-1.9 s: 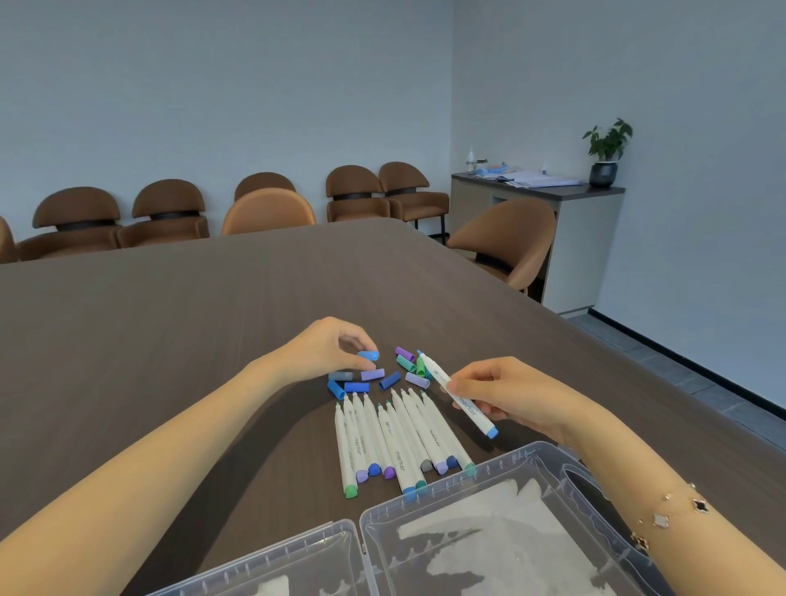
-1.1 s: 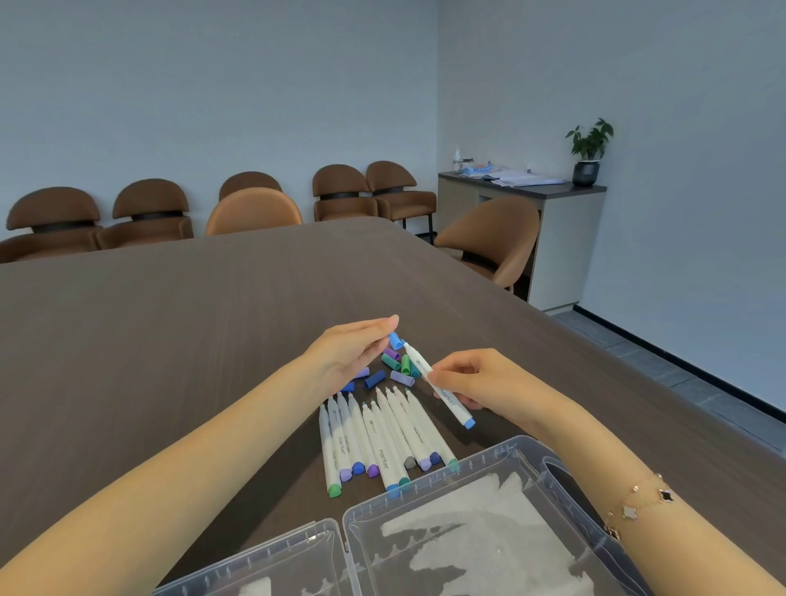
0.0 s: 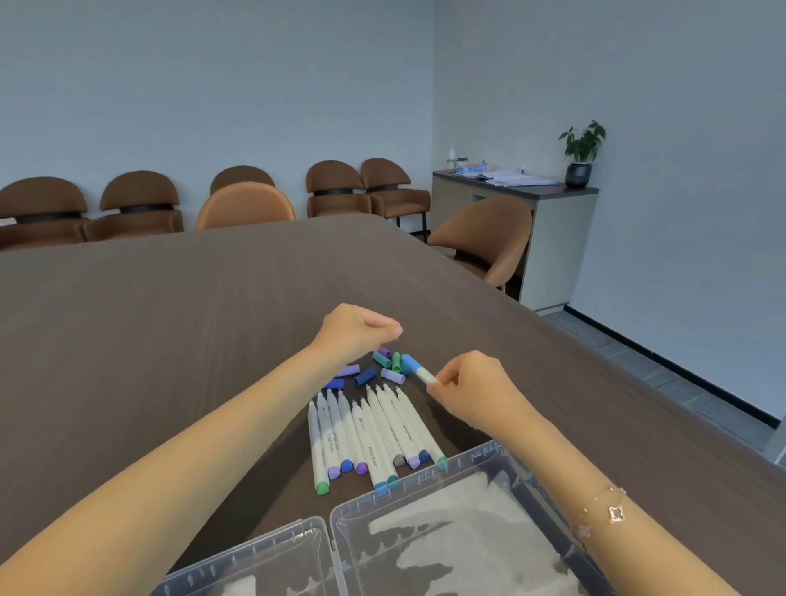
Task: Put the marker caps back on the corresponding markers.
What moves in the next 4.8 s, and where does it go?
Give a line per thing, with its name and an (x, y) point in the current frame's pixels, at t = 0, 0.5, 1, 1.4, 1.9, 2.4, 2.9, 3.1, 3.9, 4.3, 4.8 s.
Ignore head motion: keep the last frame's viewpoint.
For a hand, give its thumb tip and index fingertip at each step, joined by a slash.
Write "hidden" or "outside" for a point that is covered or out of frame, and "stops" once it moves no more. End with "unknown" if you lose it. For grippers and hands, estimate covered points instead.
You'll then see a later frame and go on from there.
white marker with light blue end: (427, 377) (439, 377) (450, 377) stops
white marker with mint green end: (419, 424) (425, 426) (436, 398) (422, 380) (423, 380) (434, 395) (434, 406) (446, 402) (468, 423) (481, 434) (481, 434)
white marker with navy end: (405, 421) (405, 421) (405, 421) (405, 421) (405, 421) (405, 421) (405, 421) (405, 421) (427, 417) (418, 401) (416, 397)
light blue cap: (410, 364) (442, 357) stops
mint green cap: (382, 360) (382, 360) (376, 360) (379, 353) (385, 357) (395, 366) (398, 370) (408, 366) (426, 373) stops
navy cap: (366, 376) (366, 376) (366, 376) (366, 376) (366, 376) (366, 376) (366, 376) (366, 376) (359, 380) (379, 342) (391, 351)
left hand: (397, 327)/(396, 322) (368, 347)/(376, 342) (375, 360)/(380, 356) (377, 349)/(385, 344) (380, 353)/(392, 347) (393, 357)/(406, 355) (401, 358)/(414, 356) (398, 332)/(410, 324) (377, 367)/(368, 370) (384, 329)/(385, 340) (394, 333)/(391, 344)
right hand: (430, 379)/(433, 384) (415, 407)/(425, 413) (432, 395)/(444, 408) (422, 377)/(426, 378) (419, 375)/(423, 377) (418, 380)/(417, 387) (418, 392)/(412, 399) (428, 387)/(436, 394) (414, 412)/(431, 415) (408, 392)/(398, 404) (403, 385)/(395, 395)

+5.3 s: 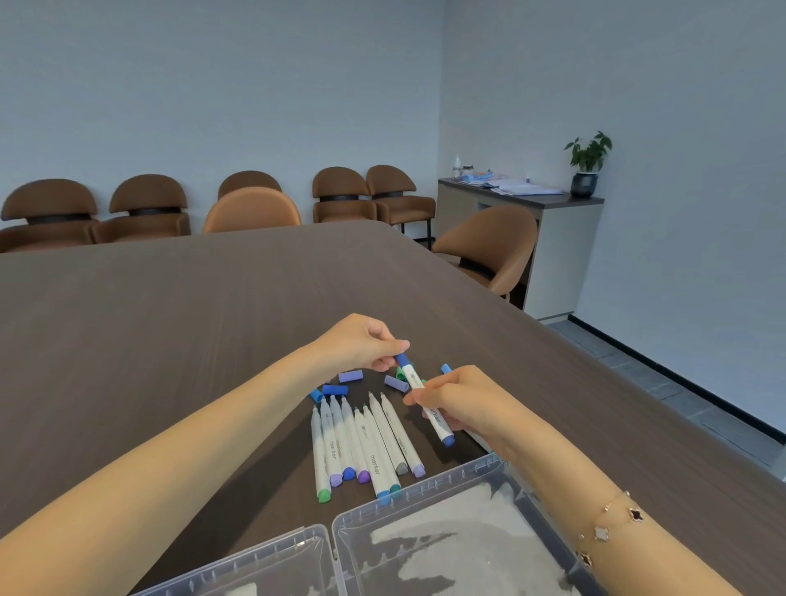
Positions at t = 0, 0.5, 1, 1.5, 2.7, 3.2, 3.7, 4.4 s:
white marker with navy end: (427, 403) (444, 418) (455, 431) (467, 446) stops
white marker with pale lavender end: (402, 435) (402, 435) (418, 427) (425, 405) (417, 401) (423, 394) (440, 391) (440, 391)
white marker with gray end: (387, 434) (387, 434) (387, 434) (387, 434) (387, 434) (387, 434) (386, 435) (420, 418)
navy cap: (402, 359) (427, 380) (443, 382) stops
pale lavender cap: (397, 383) (397, 383) (400, 385) (376, 348) (382, 354) (403, 350) (435, 380) (435, 380)
gray cap: (319, 378) (319, 378) (319, 378) (319, 378) (319, 378) (319, 378) (319, 378) (342, 367)
left hand: (405, 340)/(399, 351) (366, 327)/(366, 333) (402, 378)/(406, 369) (377, 342)/(384, 342) (380, 345)/(390, 343) (403, 341)/(412, 337) (345, 352)/(349, 350) (347, 367)/(343, 365)
right hand: (406, 391)/(411, 395) (419, 401)/(438, 399) (417, 430)/(434, 430) (419, 404)/(416, 420) (407, 393)/(400, 404) (415, 384)/(408, 390) (382, 418)/(392, 409) (410, 421)/(426, 430)

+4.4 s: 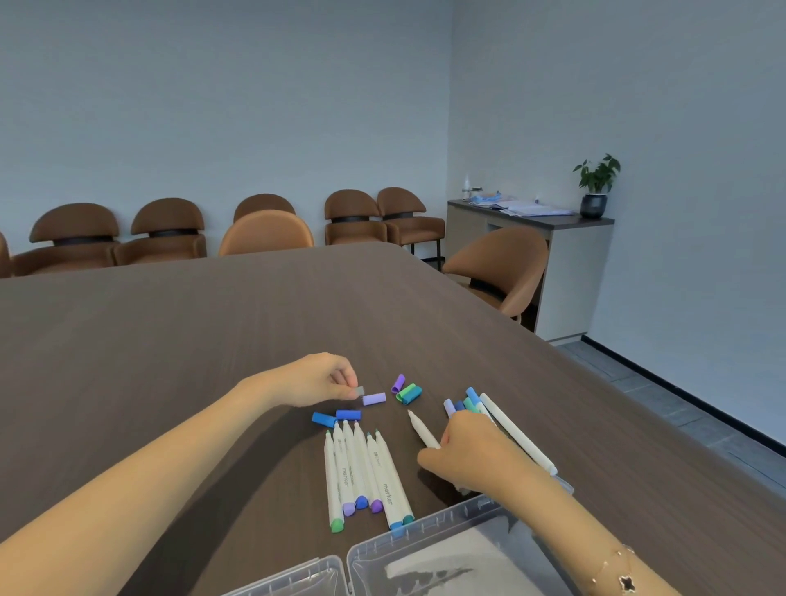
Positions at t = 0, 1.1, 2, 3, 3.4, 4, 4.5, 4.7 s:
white marker with gray end: (434, 445) (421, 433) (430, 434) (465, 469) stops
white marker with dark teal end: (393, 478) (393, 478) (393, 478) (398, 470) (413, 475) (452, 443) (487, 423) (477, 419)
gray cap: (356, 392) (390, 368) (408, 385) (429, 419) stops
dark teal cap: (411, 394) (411, 394) (411, 394) (411, 394) (411, 394) (424, 405) (430, 410) (419, 390)
left hand: (360, 391)/(356, 389) (392, 352)/(398, 354) (413, 369)/(411, 380) (395, 392)/(397, 390) (418, 379)/(419, 378) (436, 381)/(429, 384) (440, 396)/(422, 393) (426, 377)/(425, 376)
right hand: (423, 448)/(440, 457) (408, 410)/(399, 432) (412, 403)/(404, 423) (391, 458)/(403, 464) (400, 461)/(422, 471) (433, 417)/(459, 434) (466, 396)/(493, 424) (460, 394)/(479, 423)

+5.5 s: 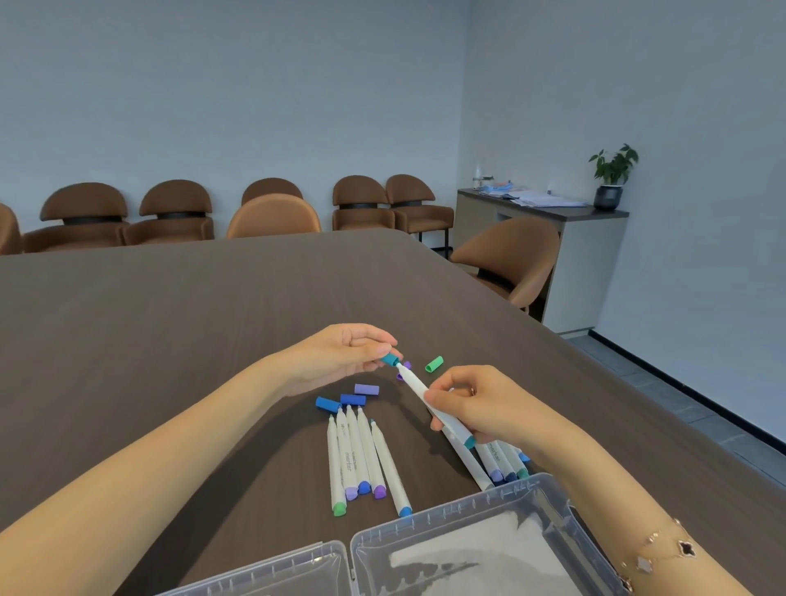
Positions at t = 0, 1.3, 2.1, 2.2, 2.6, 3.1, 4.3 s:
white marker with dark teal end: (436, 406) hidden (459, 471) stops
white marker with azure blue end: (389, 468) (406, 460) (420, 448) (419, 445) (406, 425) (410, 425) hidden
white marker with purple end: (370, 452) (370, 452) (370, 452) (370, 452) (370, 452) (370, 452) (415, 439)
dark teal cap: (389, 359) (416, 403) stops
azure blue cap: (328, 404) (327, 406) (329, 403) (328, 393) (353, 388) (379, 379) hidden
left hand: (391, 350)/(400, 347) (360, 394)/(360, 392) (329, 403)/(333, 399) (328, 396)/(332, 391) (352, 386)/(359, 382) (381, 367)/(397, 364) (372, 361)/(377, 361)
right hand: (422, 390)/(419, 397) (395, 450)/(407, 447) (411, 436)/(416, 446) (410, 432)/(408, 443) (396, 408)/(385, 405) (395, 404)/(385, 416) (418, 434)/(423, 435)

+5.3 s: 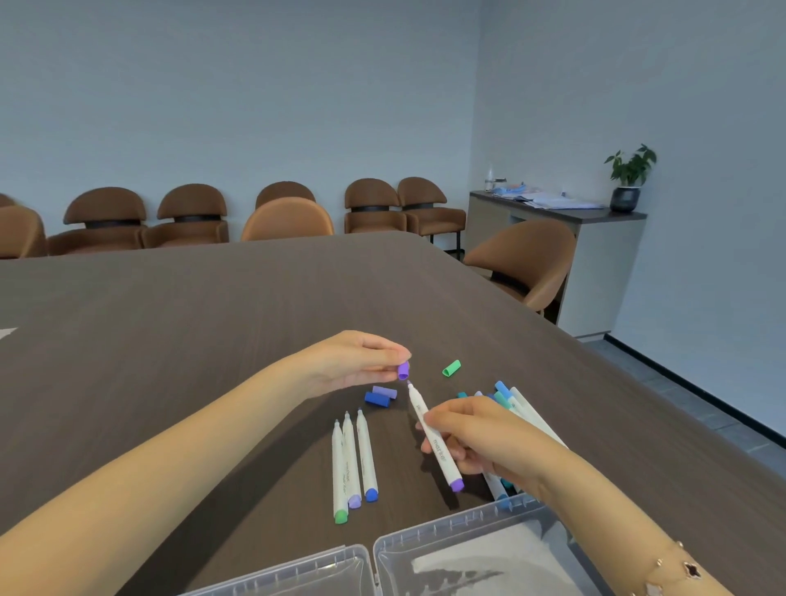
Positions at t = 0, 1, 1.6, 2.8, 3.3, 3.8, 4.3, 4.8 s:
white marker with purple end: (435, 437) (438, 440) hidden (494, 486) stops
white marker with royal blue end: (366, 456) (366, 456) (353, 453) (429, 437) (425, 431) (428, 420) (434, 450) (408, 422)
white marker with lilac end: (350, 461) (350, 461) (350, 461) (350, 461) (350, 461) (350, 461) (350, 461) (393, 453)
purple cap: (403, 370) (411, 392) (417, 415) stops
royal blue cap: (377, 399) (377, 399) (377, 399) (393, 371) (396, 374) (406, 370) (426, 405) (429, 400)
lilac cap: (384, 392) (384, 392) (384, 392) (384, 392) (384, 392) (384, 392) (384, 392) (372, 382)
left hand: (406, 359)/(412, 354) (413, 379)/(416, 379) (357, 369)/(362, 369) (399, 358)/(407, 356) (399, 361)/(404, 362) (407, 363)/(413, 358) (381, 383)/(384, 376) (376, 385)/(374, 382)
right hand: (423, 416)/(411, 432) (421, 408)/(413, 426) (350, 448)/(373, 456) (424, 433)/(427, 445) (416, 431)/(415, 442) (419, 416)/(413, 429) (406, 439)/(435, 439) (399, 447)/(403, 435)

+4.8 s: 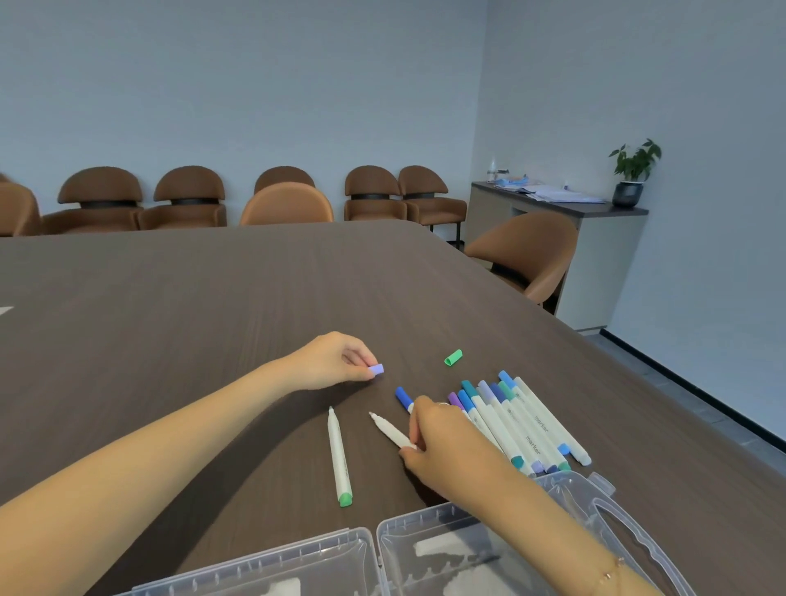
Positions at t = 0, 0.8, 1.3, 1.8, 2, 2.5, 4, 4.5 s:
white marker with lilac end: (400, 439) (417, 416) (420, 420) (420, 424) (421, 428) (423, 451) stops
white marker with bright green end: (339, 456) (339, 456) (339, 456) (339, 456) (339, 456) (343, 466) (341, 438) (354, 444)
lilac cap: (376, 369) (386, 360) (390, 365) (405, 371) (403, 377) (413, 406) (413, 406) hidden
bright green cap: (453, 358) (453, 358) (453, 358) (453, 358) (453, 358) (453, 358) (407, 398) (400, 415)
left hand: (379, 372)/(376, 370) (392, 347)/(395, 358) (395, 352)/(401, 358) (413, 358)/(412, 363) (373, 361)/(366, 374) (350, 446)/(326, 461) (351, 439)/(358, 432) (365, 443)/(371, 434)
right hand: (402, 434)/(406, 422) (410, 391)/(405, 405) (414, 393)/(408, 407) (413, 398)/(399, 412) (414, 408)/(417, 437) (448, 392)/(452, 411) (415, 394)/(398, 389) (405, 407)/(389, 406)

